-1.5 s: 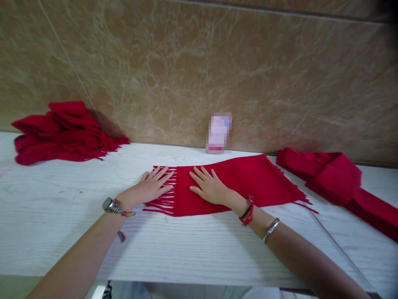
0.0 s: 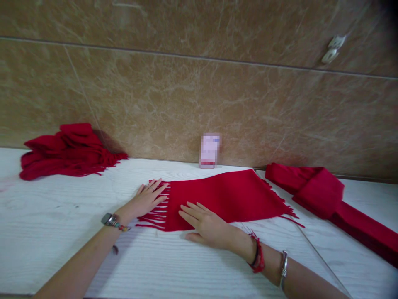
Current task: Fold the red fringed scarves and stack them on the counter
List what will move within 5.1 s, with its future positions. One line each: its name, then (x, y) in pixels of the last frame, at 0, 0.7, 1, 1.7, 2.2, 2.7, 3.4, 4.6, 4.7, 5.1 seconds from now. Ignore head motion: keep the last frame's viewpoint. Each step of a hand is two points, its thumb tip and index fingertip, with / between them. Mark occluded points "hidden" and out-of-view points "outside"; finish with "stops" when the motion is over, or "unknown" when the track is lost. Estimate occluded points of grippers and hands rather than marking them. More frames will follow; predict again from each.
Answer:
red fringed scarf: (222, 199) (220, 199) (219, 198) (214, 199) (215, 198) (216, 198) (251, 180) (246, 191) (248, 190) (243, 190)
left hand: (165, 196)/(167, 185) (178, 184)/(181, 181) (176, 185)/(176, 184) (175, 182)/(175, 183) (176, 181)/(178, 180) (176, 181)/(177, 179) (237, 142)/(240, 143) (220, 174)/(221, 166) (223, 174)/(225, 166) (238, 196)/(237, 184)
right hand: (184, 237)/(177, 214) (190, 230)/(179, 224) (190, 227)/(178, 225) (187, 223)/(185, 224) (178, 223)/(178, 226) (181, 221)/(181, 224) (288, 171)/(281, 171) (280, 182)/(274, 175) unknown

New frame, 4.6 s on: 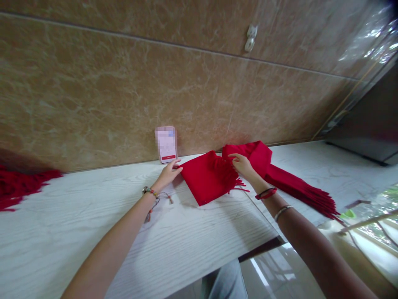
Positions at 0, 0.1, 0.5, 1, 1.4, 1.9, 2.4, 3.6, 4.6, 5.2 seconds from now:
red fringed scarf: (207, 177) (208, 177) (204, 177) (205, 177) (203, 177) (175, 190) (113, 228) (125, 219) (117, 226) (122, 222)
left hand: (182, 168)/(182, 160) (184, 168)/(185, 159) (200, 184)/(199, 173) (198, 197)/(205, 181) (199, 196)/(211, 191) (161, 209)/(178, 205) (65, 259)/(101, 223) (135, 239)/(132, 227) (114, 241)/(127, 237) (138, 211)/(141, 193)

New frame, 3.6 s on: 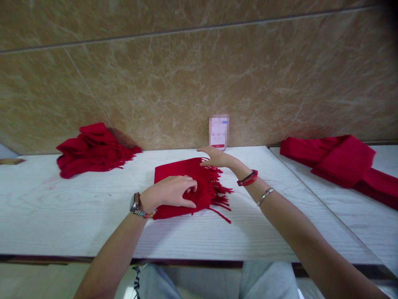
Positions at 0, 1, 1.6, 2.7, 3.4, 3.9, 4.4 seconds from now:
left hand: (194, 203)/(192, 194) (181, 199)/(189, 199) (194, 183)/(195, 170) unknown
right hand: (201, 165)/(195, 153) (211, 199)/(210, 200) (211, 201)/(202, 192) (221, 201)/(217, 204) (214, 192)/(210, 193) (220, 179)/(214, 177) (237, 174)/(231, 175)

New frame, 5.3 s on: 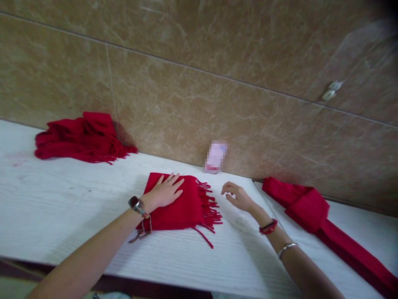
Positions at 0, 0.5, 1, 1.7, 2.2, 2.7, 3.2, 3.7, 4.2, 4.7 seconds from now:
left hand: (183, 191)/(185, 181) (189, 198)/(189, 184) stops
right hand: (226, 195)/(220, 196) (212, 197)/(206, 199) (205, 205)/(201, 207) (211, 213)/(205, 217) (210, 220)/(204, 220) (230, 229)/(226, 228) (232, 236)/(228, 240) (204, 205)/(201, 207) (215, 195)/(211, 196) (225, 200)/(223, 202)

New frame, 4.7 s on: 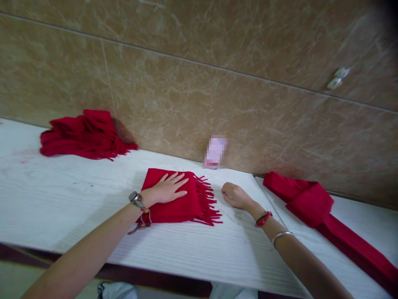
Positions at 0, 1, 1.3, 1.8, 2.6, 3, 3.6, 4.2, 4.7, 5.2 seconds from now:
red fringed scarf: (173, 196) (171, 196) (171, 196) (171, 196) (170, 197) (171, 195) (188, 195) (175, 192) (155, 192) (144, 191)
left hand: (186, 193)/(188, 180) (149, 172)/(150, 170) (151, 172)/(150, 175) (155, 169)/(157, 167) (155, 162)/(158, 165) (155, 161)/(158, 164) (163, 178)/(164, 170) (127, 175)/(131, 172) (175, 181)/(175, 171) (178, 182)/(180, 174)
right hand: (224, 195)/(222, 198) (207, 190)/(202, 186) (169, 194)/(168, 178) (182, 176)/(183, 168) (190, 174)/(189, 175) (194, 172)/(193, 174) (220, 170)/(219, 172) (222, 171)/(221, 175) (214, 177)/(209, 170) (234, 182)/(229, 174)

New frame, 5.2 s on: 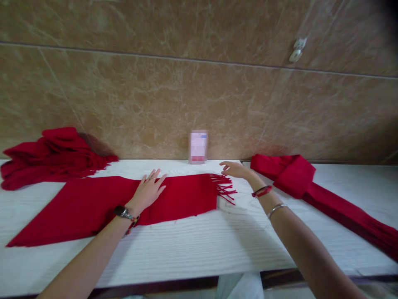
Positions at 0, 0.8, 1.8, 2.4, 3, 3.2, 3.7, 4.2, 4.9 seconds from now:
left hand: (166, 186)/(167, 177) (174, 195)/(176, 184) (190, 192)/(191, 181) (197, 193)/(199, 183) stops
right hand: (221, 173)/(216, 166) (217, 195)/(203, 190) (232, 192)/(224, 194) (247, 188)/(243, 191) (232, 184)/(232, 188) (234, 179)/(232, 182) (225, 179)/(225, 182) (216, 178)/(214, 180) (219, 175)/(216, 176)

